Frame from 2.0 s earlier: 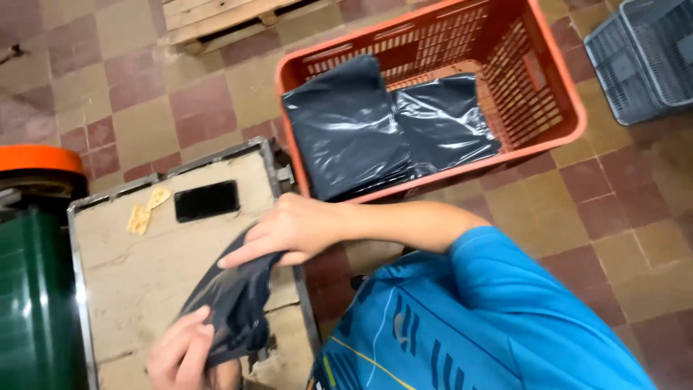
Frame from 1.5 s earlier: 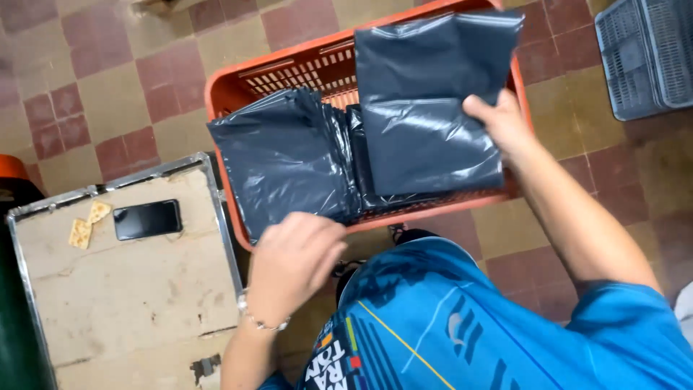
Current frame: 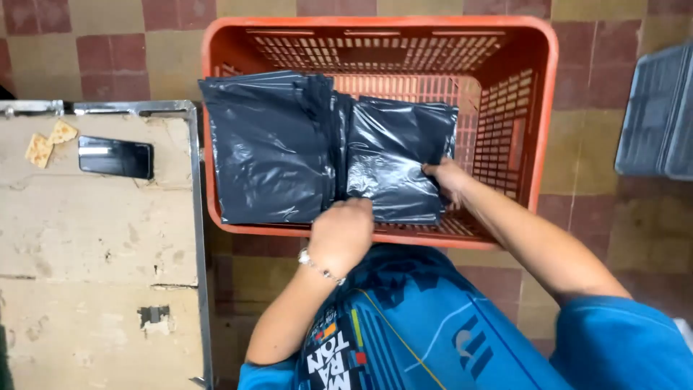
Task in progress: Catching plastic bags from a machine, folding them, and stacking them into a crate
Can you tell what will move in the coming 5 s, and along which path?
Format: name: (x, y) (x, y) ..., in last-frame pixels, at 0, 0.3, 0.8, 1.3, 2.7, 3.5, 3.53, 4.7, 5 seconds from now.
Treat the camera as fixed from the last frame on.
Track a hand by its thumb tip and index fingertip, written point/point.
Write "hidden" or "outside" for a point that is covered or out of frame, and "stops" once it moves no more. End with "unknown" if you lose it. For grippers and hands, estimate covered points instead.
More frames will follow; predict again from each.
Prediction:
folded black plastic bag bundle: (398, 160) (402, 155) (399, 154) (399, 146) (405, 148) (419, 145) (419, 143) (415, 143) (410, 146)
left hand: (364, 218)/(362, 219) (377, 206)/(376, 204) (401, 210)/(382, 214) (377, 172)/(349, 132) (358, 179)/(346, 156) (384, 188)/(361, 180) (383, 187)/(362, 181) (459, 203)/(439, 205) (484, 200)/(464, 204)
right hand: (418, 168)/(421, 164) (435, 151)/(459, 129) (356, 126)/(352, 94) (397, 141)/(389, 123) (382, 134)/(367, 110) (422, 123)/(419, 106) (420, 122)/(418, 105) (370, 151)/(354, 117) (372, 157)/(357, 114)

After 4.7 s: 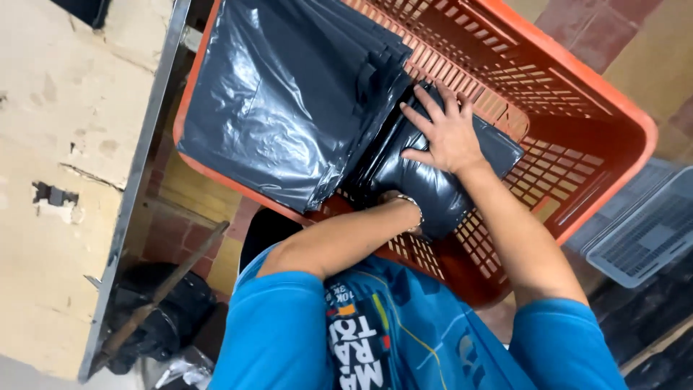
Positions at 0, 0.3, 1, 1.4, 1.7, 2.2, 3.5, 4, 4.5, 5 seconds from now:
folded black plastic bag bundle: (444, 165) (438, 165) (413, 169) stops
left hand: (447, 239)/(426, 227) (474, 253)/(451, 241) (268, 289)/(235, 290) (130, 286)/(130, 301) (73, 296)/(86, 301) (22, 274)/(40, 284) (5, 262)/(28, 265) outside/(14, 266) unknown
right hand: (400, 157)/(401, 105) (397, 160)/(405, 102) (455, 144)/(467, 130) (89, 134)/(89, 131) outside outside outside outside outside outside

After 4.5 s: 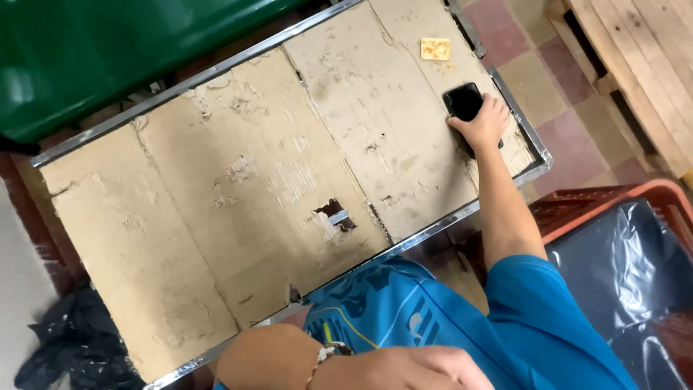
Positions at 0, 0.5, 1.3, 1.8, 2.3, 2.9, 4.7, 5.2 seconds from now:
right hand: (450, 115)/(485, 89) (455, 122)/(492, 93) (378, 146)/(399, 114) (354, 178)/(369, 143) (354, 178)/(369, 143) (352, 181)/(364, 145) unknown

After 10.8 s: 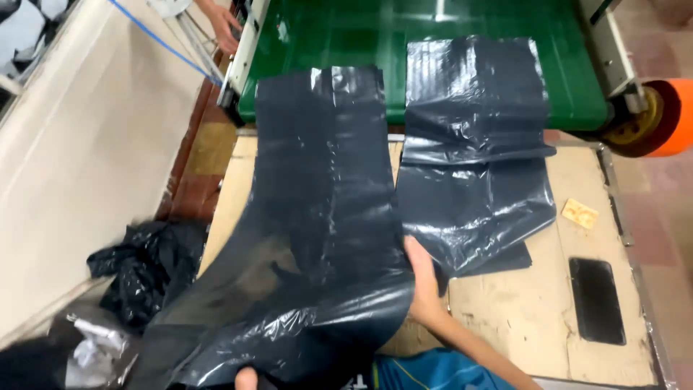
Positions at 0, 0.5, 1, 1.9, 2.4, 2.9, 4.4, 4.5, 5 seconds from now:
black plastic bag bundle: (314, 227) (291, 216) (287, 213) (291, 229) (302, 224) (278, 264) (303, 282) (309, 288) (340, 292)
right hand: (396, 281)/(402, 249) (374, 233)/(376, 226) (383, 245)/(391, 244) (364, 186)/(384, 170) (365, 181)/(385, 168) (366, 249)/(369, 245) (309, 344)/(300, 322) (290, 345)/(283, 326) (369, 317)/(361, 323)

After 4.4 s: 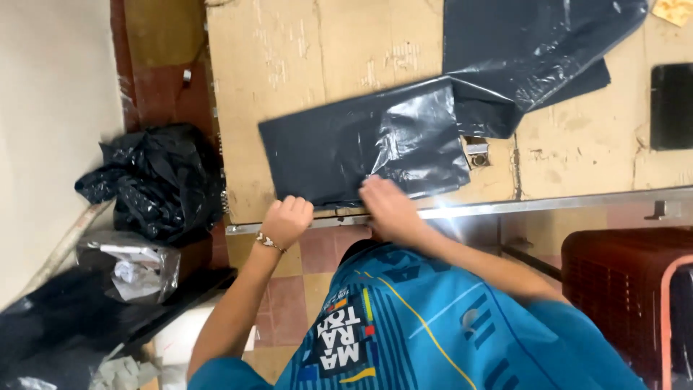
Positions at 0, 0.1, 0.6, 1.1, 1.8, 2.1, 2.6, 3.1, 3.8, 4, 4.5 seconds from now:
black plastic bag bundle: (366, 146) (372, 151) (396, 153) (337, 131) stops
black plastic bag bundle: (525, 38) (525, 38) (525, 38) (525, 38) outside outside (605, 113) (615, 37) (529, 27) (518, 69) (522, 67)
left hand: (311, 213)/(306, 213) (327, 229)/(320, 228) (338, 131)/(346, 136) (289, 121)/(282, 127) (451, 79)/(443, 76) (471, 106)/(457, 71) (463, 228)/(491, 222) outside (422, 116)/(410, 122) (421, 140)/(408, 142) (524, 121)/(518, 90)
right hand: (376, 211)/(364, 191) (358, 215)/(346, 199) (431, 173)/(421, 182) (557, 111)/(550, 112) (623, 41)/(619, 25) (635, 52)/(642, 53) outside outside (593, 121)/(592, 121) (590, 141)/(593, 143) outside

